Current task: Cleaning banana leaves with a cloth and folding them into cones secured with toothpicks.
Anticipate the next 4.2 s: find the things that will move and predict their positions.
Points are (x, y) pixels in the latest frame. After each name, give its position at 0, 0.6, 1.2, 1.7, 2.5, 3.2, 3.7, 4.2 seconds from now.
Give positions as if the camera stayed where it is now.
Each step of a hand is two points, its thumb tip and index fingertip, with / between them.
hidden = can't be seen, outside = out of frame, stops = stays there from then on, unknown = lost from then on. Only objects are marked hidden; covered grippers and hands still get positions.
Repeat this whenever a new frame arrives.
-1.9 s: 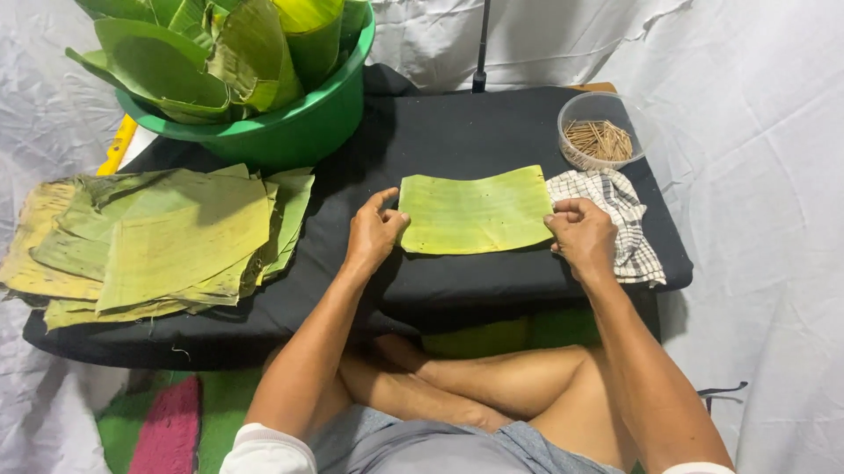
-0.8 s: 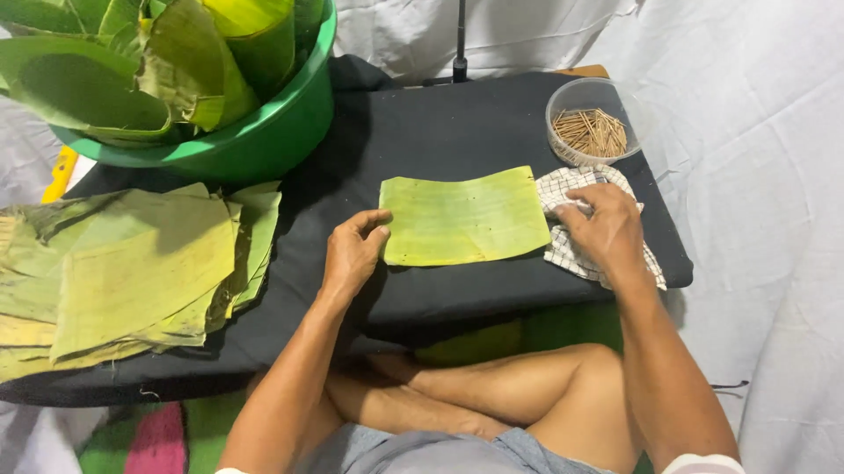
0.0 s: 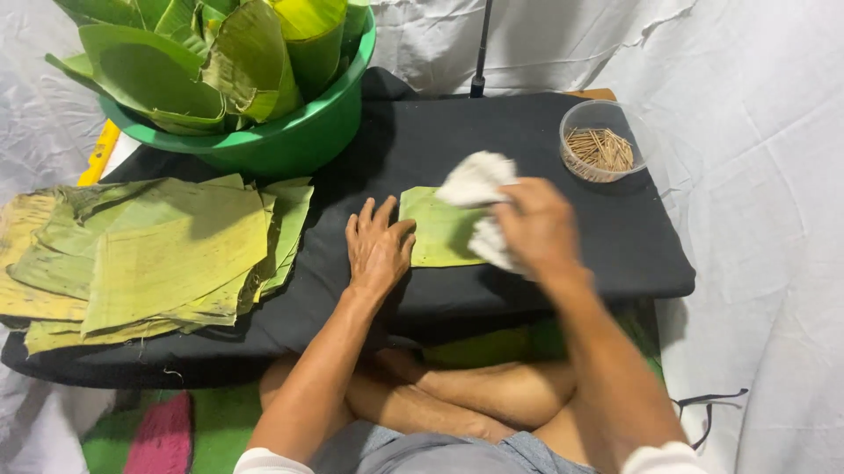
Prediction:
rectangular green banana leaf piece: (446, 226) (463, 223) (513, 216) (465, 225) (448, 225) (531, 216) (480, 223) (509, 223)
white checkered cloth: (485, 204) (530, 197) (444, 216) (549, 214) (516, 207) (472, 206) (584, 207) (602, 207)
left hand: (410, 239)/(410, 226) (408, 236)/(406, 217) (411, 237)/(409, 221) (411, 236)/(408, 216) (410, 237)/(408, 218) (412, 239)/(410, 218) (413, 240)/(411, 219) (503, 215)/(506, 175)
right hand: (502, 208)/(499, 194) (510, 207)/(515, 188) (425, 228)/(425, 209) (529, 225)/(532, 207) (497, 217)/(500, 198) (456, 222)/(458, 203) (572, 222)/(573, 205) (589, 223)/(591, 206)

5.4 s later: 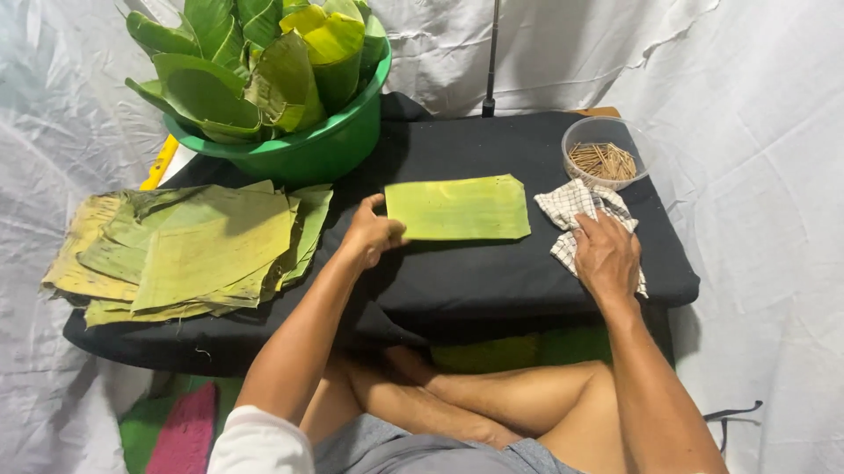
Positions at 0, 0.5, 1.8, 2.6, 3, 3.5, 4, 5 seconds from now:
rectangular green banana leaf piece: (458, 209) (513, 233) (477, 242) (489, 222) (495, 232) (490, 240) (495, 246) (486, 251)
white checkered cloth: (589, 220) (439, 228) (571, 222) (606, 241) stops
left hand: (403, 228)/(377, 198) (421, 260)/(414, 238) (418, 266)/(413, 242) (419, 253)/(414, 218) (423, 255)/(421, 219) (417, 264)/(426, 229) (479, 255)/(482, 247) (463, 224)/(464, 213)
right hand: (577, 232)/(578, 219) (434, 235)/(434, 222) (563, 240)/(566, 222) (583, 209)/(566, 208) (567, 219)/(572, 201) (567, 215)/(570, 203) (533, 240)/(546, 217) (522, 262)/(514, 259)

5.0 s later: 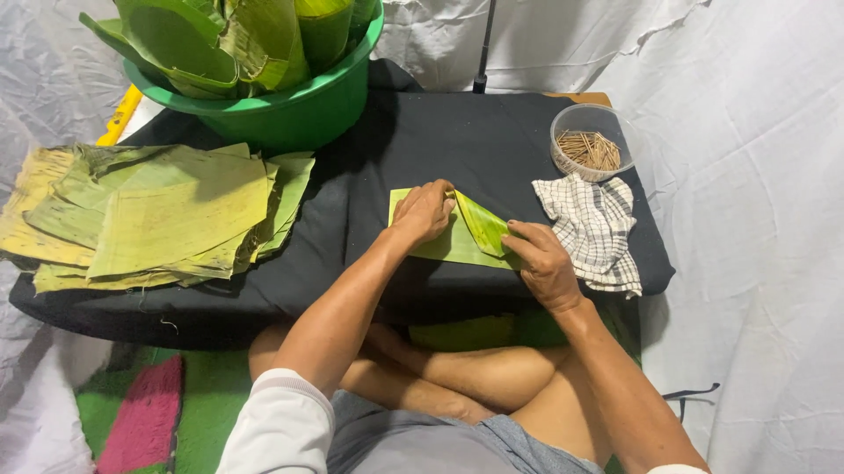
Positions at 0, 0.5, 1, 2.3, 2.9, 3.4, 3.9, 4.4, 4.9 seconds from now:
rectangular green banana leaf piece: (472, 230) (474, 237) (476, 232) (468, 250) (483, 217) (483, 217) (478, 234) (465, 240) (462, 228)
left hand: (450, 202)/(450, 191) (454, 213)/(480, 209) (456, 212)/(470, 206) (453, 218)/(468, 229) (461, 211)/(468, 200) (474, 247)/(467, 209) (465, 228)/(460, 165) (470, 223)/(467, 156) (473, 251)/(472, 171)
right hand: (510, 243)/(502, 239) (507, 244)/(495, 243) (525, 253)/(515, 252) (525, 235)/(518, 234) (482, 271)/(520, 207) (487, 226)/(490, 203) (491, 234)/(473, 221) (458, 269)/(483, 221) (451, 277)/(480, 214)

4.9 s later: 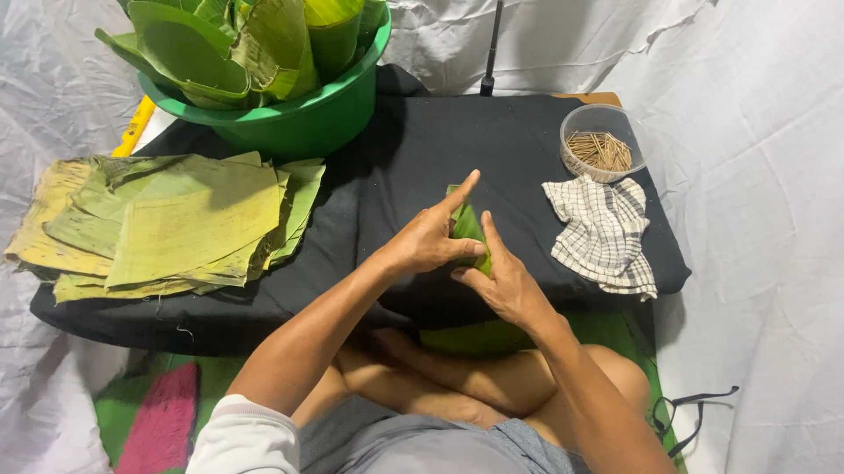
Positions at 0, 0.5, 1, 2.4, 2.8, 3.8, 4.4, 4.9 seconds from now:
rectangular green banana leaf piece: (468, 230) (472, 233) (491, 210) (521, 197) (522, 198) (516, 200) stops
left hand: (480, 253)/(477, 173) (466, 228)/(444, 159) (489, 210)/(465, 151) (525, 198)/(505, 164) (526, 199)/(506, 165) (521, 203)/(501, 169) stops
right hand: (458, 279)/(486, 216) (485, 254)/(488, 218) (542, 210)/(544, 190) (602, 140)/(597, 136) (597, 144)/(586, 142) (599, 144)/(594, 137) (592, 148)/(580, 151) (583, 155)/(581, 154)

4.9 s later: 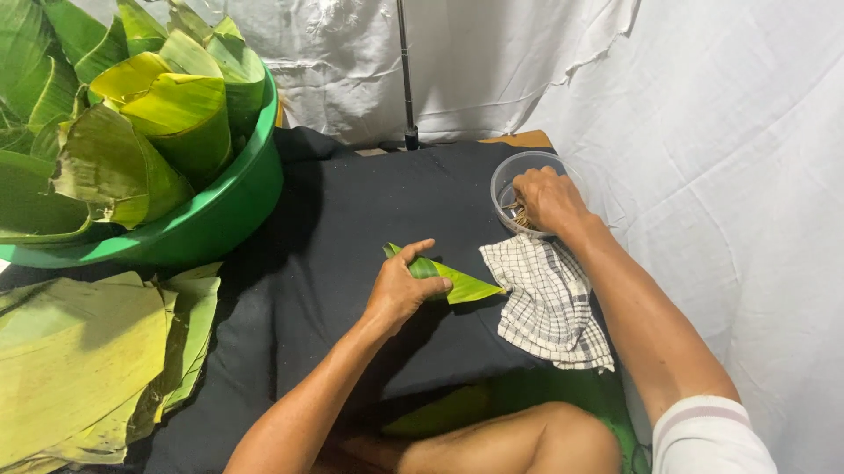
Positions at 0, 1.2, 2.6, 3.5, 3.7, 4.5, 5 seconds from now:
rectangular green banana leaf piece: (448, 279) (425, 270) (378, 331) (385, 328) (387, 330) (367, 321) (363, 286)
wooden toothpick: hidden (507, 222) (399, 340) (400, 343) (401, 341) hidden hidden
left hand: (451, 287)/(431, 241) (425, 275)/(395, 231) (384, 345)/(351, 307) (386, 331)/(358, 299) (389, 334)/(360, 302) (358, 320)/(327, 249) (402, 339)/(391, 322)
right hand: (525, 199)/(522, 198) (512, 229)/(509, 219) (405, 336)/(416, 334) (408, 335)/(425, 337) (407, 333)/(426, 335) (423, 339)/(427, 321) (416, 349)/(422, 332)

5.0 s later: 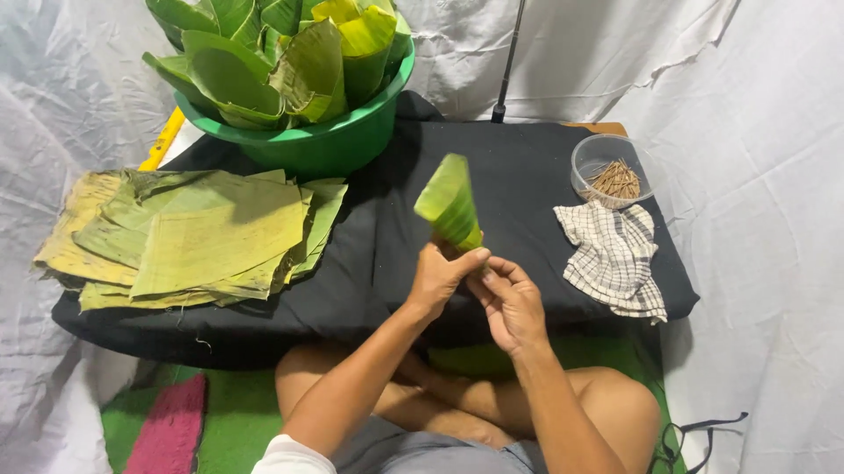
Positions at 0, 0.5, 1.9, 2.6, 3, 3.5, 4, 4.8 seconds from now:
rectangular green banana leaf piece: (452, 211) (489, 228) (485, 263) (484, 260) (483, 258) (482, 264) (483, 268) (475, 272)
left hand: (487, 249)/(474, 239) (490, 283)/(477, 225) (445, 259)/(461, 245) (445, 269)/(457, 240) (451, 274)/(461, 236) (451, 271)/(461, 234) (448, 266)/(461, 231) (458, 284)/(462, 240)
right hand: (486, 273)/(490, 262) (472, 266)/(480, 247) (496, 262)/(502, 251) (510, 254)/(520, 234) (506, 254)/(512, 246) (506, 255)/(507, 253) (503, 262)/(502, 252) (496, 266)/(496, 256)

